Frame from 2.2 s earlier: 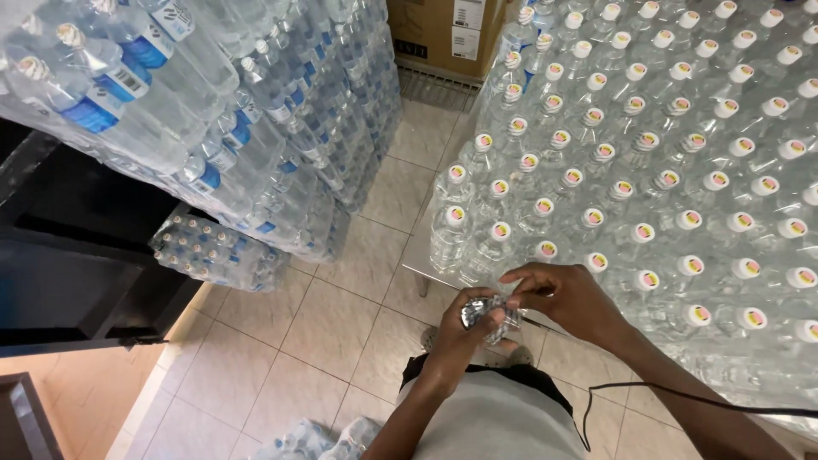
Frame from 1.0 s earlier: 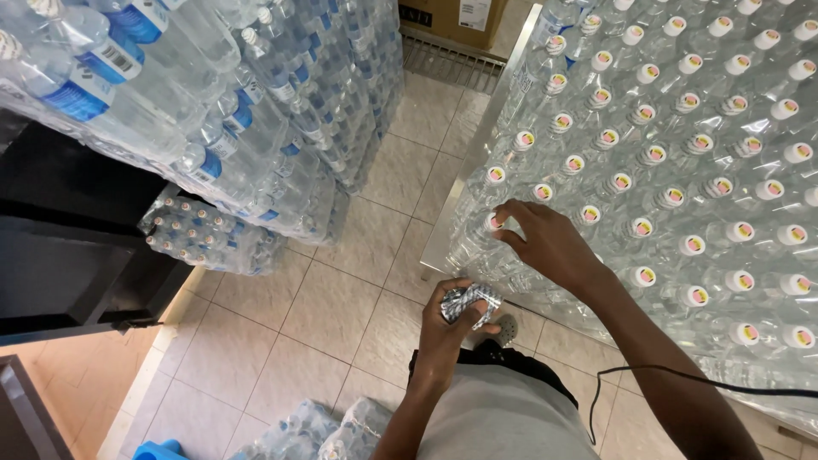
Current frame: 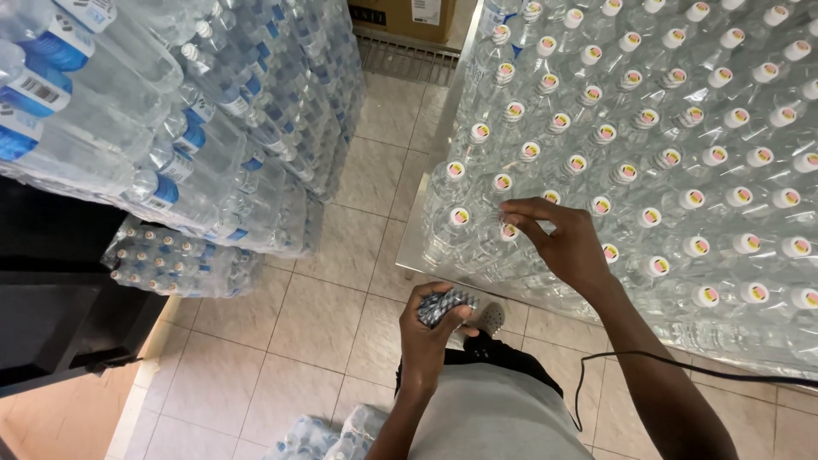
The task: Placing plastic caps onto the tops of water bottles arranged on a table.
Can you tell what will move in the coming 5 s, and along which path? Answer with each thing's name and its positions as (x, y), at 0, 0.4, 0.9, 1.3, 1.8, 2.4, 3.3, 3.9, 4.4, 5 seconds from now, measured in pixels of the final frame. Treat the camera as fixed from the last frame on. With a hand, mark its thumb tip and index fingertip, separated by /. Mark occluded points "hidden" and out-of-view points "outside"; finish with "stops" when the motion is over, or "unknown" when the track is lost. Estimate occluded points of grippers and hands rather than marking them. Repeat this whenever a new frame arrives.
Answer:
bundle of clear plastic cap seals: (444, 305) (434, 308) (452, 303) (475, 304) (479, 288) (489, 295) (494, 306) (498, 307) (491, 308) (529, 318)
clear plastic cap seal: hidden hidden hidden (504, 297) (560, 232) (556, 245) stops
left hand: (468, 306)/(452, 289) (457, 307)/(443, 291) (477, 304)/(461, 289) (508, 310)/(490, 290) (502, 293)/(484, 271) (504, 299)/(493, 279) (511, 313)/(500, 294) (515, 315)/(505, 296) (507, 317)/(498, 298) (544, 327)/(538, 308)
right hand: (510, 218)/(502, 209) (513, 243)/(510, 229) (511, 242)/(510, 231) (503, 303)/(504, 287) (571, 235)/(558, 221) (556, 258)/(553, 238) (606, 264)/(608, 242) (606, 262)/(618, 251) (605, 269)/(606, 265) (595, 293)/(616, 271)

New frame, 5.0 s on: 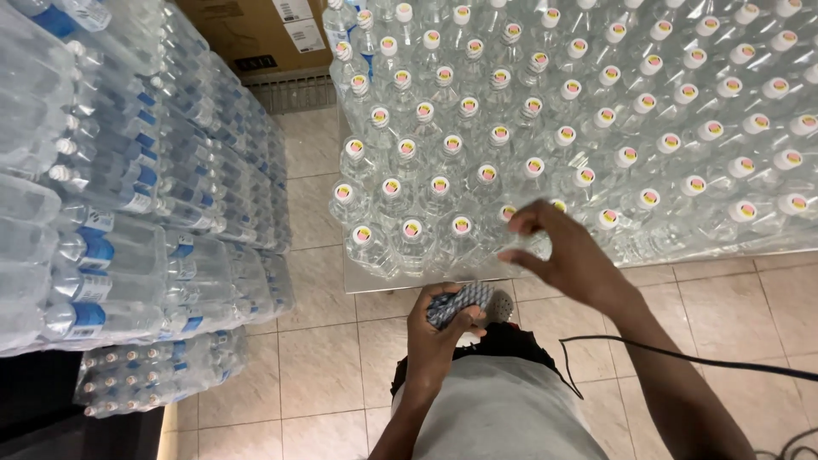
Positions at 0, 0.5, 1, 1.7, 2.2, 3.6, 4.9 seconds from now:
bundle of clear plastic cap seals: (456, 304) (536, 282) (536, 284) (527, 250) (534, 244) (526, 249) (561, 249)
clear plastic cap seal: hidden (568, 263) (536, 149) (532, 163) (536, 164) (536, 164) hidden
left hand: (471, 307)/(462, 291) (558, 283)/(537, 271) (557, 274)/(533, 270) (551, 245)/(532, 237) (560, 239)/(541, 231) (547, 240)/(530, 236) (585, 248)/(568, 238)
right hand: (503, 259)/(513, 231) (569, 261)/(560, 249) (539, 145)/(523, 145) (539, 171)/(533, 161) (545, 182)/(514, 156) (570, 212)/(570, 213) (602, 229)/(590, 221)

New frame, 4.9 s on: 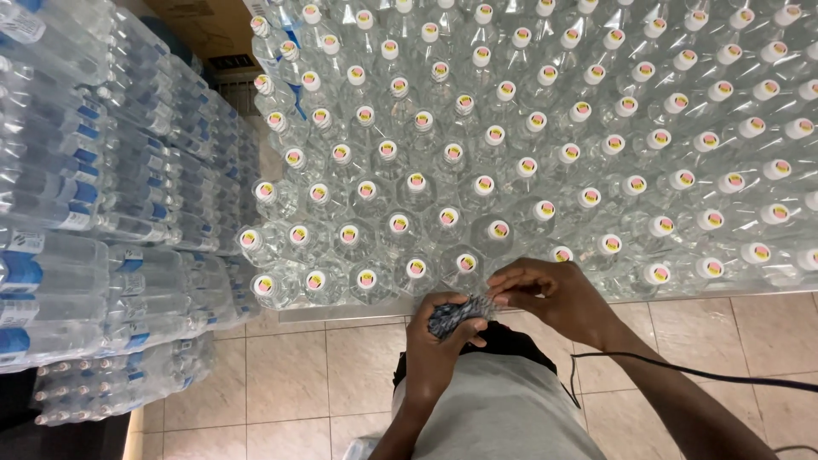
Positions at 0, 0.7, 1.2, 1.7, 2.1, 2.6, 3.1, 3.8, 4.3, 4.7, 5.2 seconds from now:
bundle of clear plastic cap seals: (458, 316) (439, 308) (445, 304) (437, 305) (436, 308) (447, 303) (451, 315) (437, 315) (449, 315) (449, 312) (470, 319)
clear plastic cap seal: (488, 300) (484, 177) (483, 182) (485, 183) (484, 183) (485, 186) hidden hidden hidden hidden hidden
clear plastic cap seal: hidden hidden hidden hidden hidden (478, 288) (498, 268) (500, 229) stops
left hand: (480, 318)/(467, 303) (460, 307)/(446, 294) (468, 301)/(454, 292) (458, 302)/(446, 291) (456, 304)/(446, 292) (477, 306)/(460, 292) (476, 313)/(463, 299) (463, 313)/(450, 300) (472, 315)/(460, 301) (477, 314)/(464, 300) (495, 331)/(484, 306)
right hand: (499, 297)/(490, 287) (488, 172)/(476, 167) (482, 192)/(479, 182) (485, 190)/(482, 186) (488, 197)/(487, 189) (476, 299)/(469, 272) (506, 274)/(499, 259) (498, 242)/(504, 237) (505, 243)/(499, 223) (496, 265)/(492, 239) (499, 315)/(493, 295)

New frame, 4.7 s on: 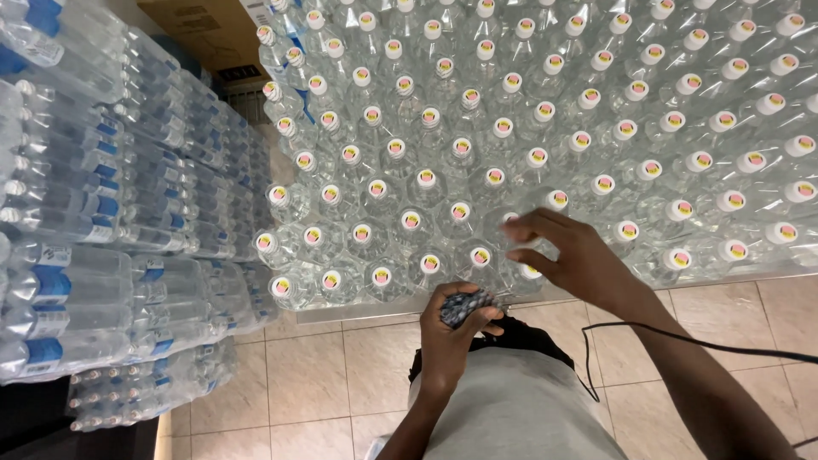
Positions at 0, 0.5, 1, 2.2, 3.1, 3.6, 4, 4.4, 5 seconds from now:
bundle of clear plastic cap seals: (465, 305) (486, 311) (477, 310) (482, 299) (466, 309) (475, 309) (498, 309) (570, 321) (589, 343)
clear plastic cap seal: hidden (511, 299) (510, 297) (519, 279) (529, 253) (537, 267) (536, 267) hidden hidden
clear plastic cap seal: hidden hidden hidden hidden hidden hidden hidden (595, 303) (581, 230)
left hand: (493, 306)/(479, 293) (512, 323)/(500, 298) (495, 314)/(488, 294) (483, 320)/(482, 276) (471, 311)/(471, 287) (481, 311)/(481, 288) (507, 311)/(503, 288) (598, 325)/(579, 300) (616, 338)/(578, 313)
right hand: (510, 256)/(504, 230) (515, 307)/(508, 287) (513, 302)/(512, 275) (526, 286)/(520, 270) (535, 260)/(525, 244) (542, 283)/(538, 274) (550, 285)/(538, 265) (597, 316)/(591, 291) (594, 229)/(570, 221)

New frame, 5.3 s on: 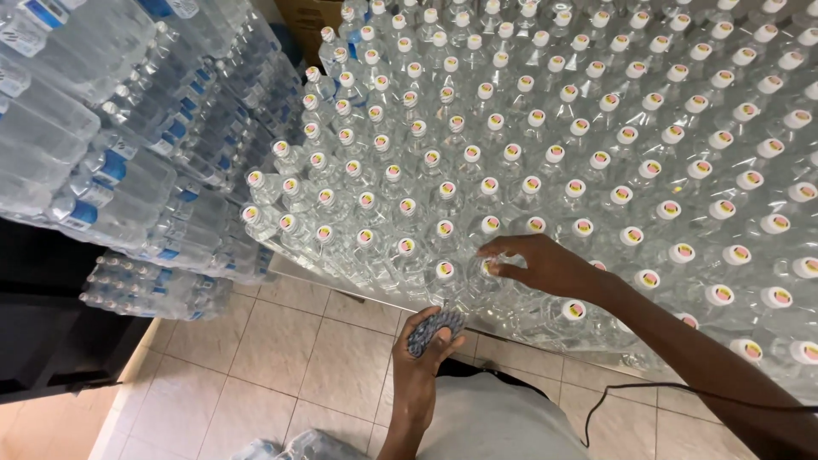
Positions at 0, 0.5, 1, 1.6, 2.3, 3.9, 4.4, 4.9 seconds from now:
bundle of clear plastic cap seals: (433, 330) (439, 288) (453, 277) (443, 273) (449, 270) (437, 283) (441, 276) (429, 285)
clear plastic cap seal: hidden hidden (479, 266) (484, 207) (491, 229) hidden hidden hidden
left hand: (446, 327)/(440, 311) (454, 289)/(455, 275) (475, 278)/(472, 263) (460, 266)/(451, 257) (467, 262)/(458, 250) (453, 284)/(448, 266) (460, 279)/(456, 259) (449, 289)/(446, 269)
right hand: (489, 268)/(476, 256) (493, 282)/(480, 251) (476, 276)/(472, 256) (490, 203)/(483, 198) (496, 238)/(488, 229) unknown

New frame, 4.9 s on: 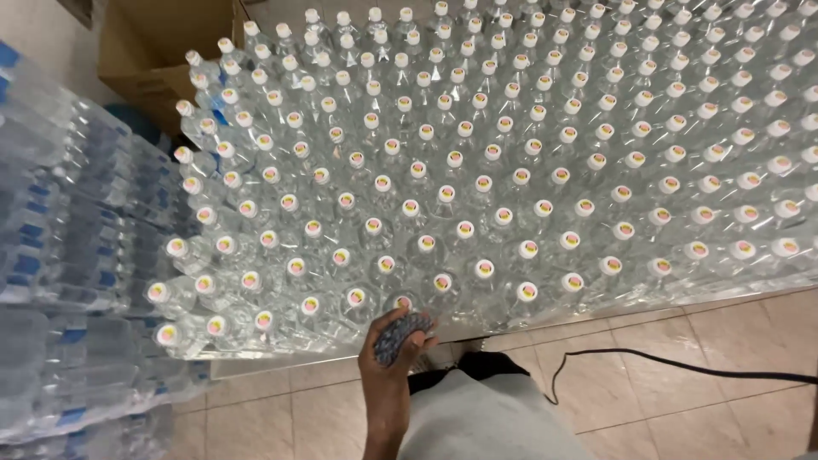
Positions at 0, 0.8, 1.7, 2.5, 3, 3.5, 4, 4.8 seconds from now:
bundle of clear plastic cap seals: (400, 335) (415, 319) (400, 315) (386, 293) (367, 296) (338, 302) (356, 293) (370, 276)
clear plastic cap seal: hidden (437, 298) (413, 200) (413, 205) hidden hidden hidden hidden
clear plastic cap seal: hidden hidden hidden hidden (387, 276) (372, 170) (388, 185) hidden
left hand: (421, 331)/(408, 311) (443, 314)/(426, 297) (416, 299)/(401, 292) (405, 282)/(394, 271) (390, 295)/(381, 277) (345, 301)/(341, 283) (360, 292)/(355, 277) (389, 268)/(380, 259)
right hand: (786, 207)/(781, 190) (435, 307)/(429, 292) (414, 195)/(406, 199) (423, 216)/(412, 203) (387, 274)/(382, 260) (372, 167)/(365, 163) (392, 193)/(393, 189) (387, 252)/(377, 235)

